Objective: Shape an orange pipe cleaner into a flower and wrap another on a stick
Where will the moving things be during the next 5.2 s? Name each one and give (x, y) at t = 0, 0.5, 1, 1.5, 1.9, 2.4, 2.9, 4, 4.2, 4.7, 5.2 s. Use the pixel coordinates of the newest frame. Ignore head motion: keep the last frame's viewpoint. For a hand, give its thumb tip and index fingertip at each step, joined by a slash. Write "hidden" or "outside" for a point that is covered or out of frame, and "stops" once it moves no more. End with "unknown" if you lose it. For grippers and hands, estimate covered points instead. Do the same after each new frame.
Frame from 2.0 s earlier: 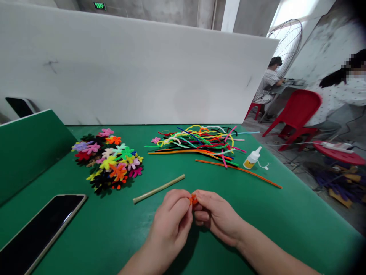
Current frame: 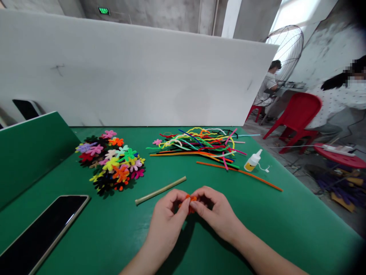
orange pipe cleaner flower: (192, 203) (193, 204) (195, 206) (190, 202) (189, 202) (194, 211) (194, 210) (194, 207) (193, 210) (195, 211) (193, 201)
left hand: (191, 200)/(192, 205) (192, 202)/(195, 209) (194, 205)/(198, 212) (190, 199)/(189, 204) (191, 201)/(190, 205) (195, 203)/(192, 210) (194, 210)/(195, 218) (195, 204)/(193, 207) (196, 205)/(194, 210) (196, 209)/(196, 217) (192, 204)/(194, 210)
right hand: (192, 203)/(192, 202) (193, 200)/(194, 203) (195, 197)/(197, 205) (194, 198)/(197, 206) (196, 206)/(196, 214) (198, 205)/(198, 211) (199, 204)/(200, 212) (200, 205)/(198, 202) (199, 207)/(199, 207) (197, 206)/(200, 216) (198, 193)/(196, 202)

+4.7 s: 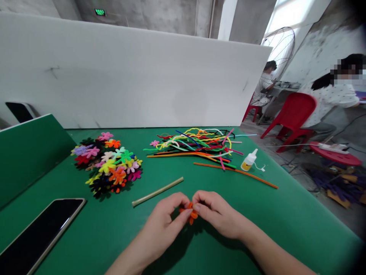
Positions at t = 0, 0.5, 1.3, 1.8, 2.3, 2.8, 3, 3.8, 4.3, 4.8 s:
orange pipe cleaner flower: (192, 212) (190, 202) (186, 203) (187, 201) (190, 201) (188, 196) (188, 198) (191, 204) (185, 196) (190, 203)
left hand: (192, 210)/(193, 217) (189, 204)/(191, 211) (187, 202)/(186, 208) (185, 203)/(187, 207) (188, 199)/(189, 202) (191, 200)/(190, 202) (192, 202)/(192, 204) (192, 202)/(192, 210) (185, 196)/(188, 200) (192, 205)/(193, 208)
right hand: (193, 207)/(197, 216) (195, 193)/(193, 203) (192, 203)/(193, 209) (191, 198)/(195, 207) (191, 199)/(192, 203) (192, 200)/(192, 195) (197, 203)/(190, 197) (194, 202)/(194, 204) (194, 205)/(185, 204) (197, 201)/(192, 203)

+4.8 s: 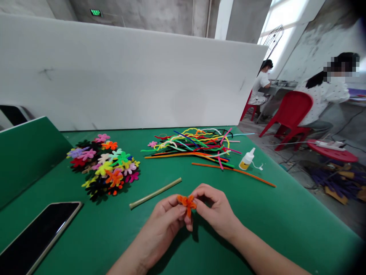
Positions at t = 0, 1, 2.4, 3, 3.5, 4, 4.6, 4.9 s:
orange pipe cleaner flower: (188, 204) (179, 196) (185, 200) (187, 202) (186, 203) (187, 207) (187, 209) (186, 205)
left hand: (189, 206)/(191, 209) (180, 196)/(181, 199) (189, 201)/(189, 210) (190, 207)/(194, 211) (190, 202)/(188, 215) (188, 204)/(191, 214) (191, 207)/(190, 218) (190, 206)/(191, 215)
right hand: (194, 202)/(190, 204) (188, 212)/(179, 219) (190, 200)/(188, 192) (190, 205)/(187, 203) (190, 198)/(188, 203) (191, 204)/(190, 203) (194, 212)/(191, 212) (194, 206)/(195, 212)

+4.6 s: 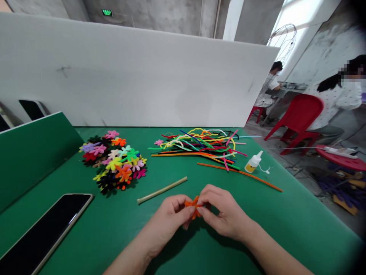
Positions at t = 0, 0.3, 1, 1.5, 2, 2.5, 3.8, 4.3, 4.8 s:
orange pipe cleaner flower: (194, 207) (193, 203) (193, 203) (194, 204) (191, 196) stops
left hand: (198, 205)/(197, 216) (197, 204)/(198, 213) (198, 203)/(198, 212) (198, 206)/(196, 215) (195, 196)/(197, 203) (196, 197)/(192, 213) (188, 191)/(191, 203) (198, 202)/(192, 211) (194, 200)/(190, 211)
right hand: (201, 210)/(198, 210) (200, 204)/(201, 210) (198, 203)/(198, 204) (196, 200)/(201, 212) (198, 192)/(197, 200) (197, 199)/(198, 202) (200, 194)/(199, 197) (197, 200)/(197, 201) (195, 196)/(194, 198)

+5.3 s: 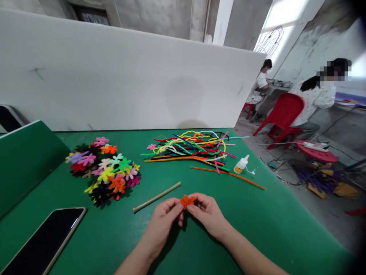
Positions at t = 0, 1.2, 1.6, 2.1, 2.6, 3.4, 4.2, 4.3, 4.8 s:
left hand: (187, 204)/(185, 215) (183, 202)/(181, 213) (190, 210)/(190, 219) (187, 206)/(186, 210) (186, 207)/(188, 208) (188, 206)/(187, 209) (187, 205)/(186, 208) (186, 205)/(185, 207) (190, 208)/(191, 212)
right hand: (187, 207)/(185, 203) (188, 206)/(188, 205) (191, 204)/(188, 210) (190, 206)/(192, 216) (188, 203)/(194, 213) (188, 204)/(191, 217) (192, 200)/(192, 217) (190, 203)/(192, 217) (192, 210)/(195, 217)

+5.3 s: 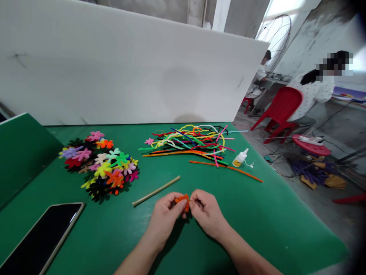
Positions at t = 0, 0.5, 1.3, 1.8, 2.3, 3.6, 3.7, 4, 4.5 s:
right hand: (191, 203)/(194, 210) (190, 198)/(193, 209) (191, 197)/(192, 203) (190, 196)/(193, 205) (191, 193)/(190, 198) (190, 198)/(192, 209) (191, 198)/(191, 207) (191, 199)/(193, 208) (189, 195)/(194, 205)

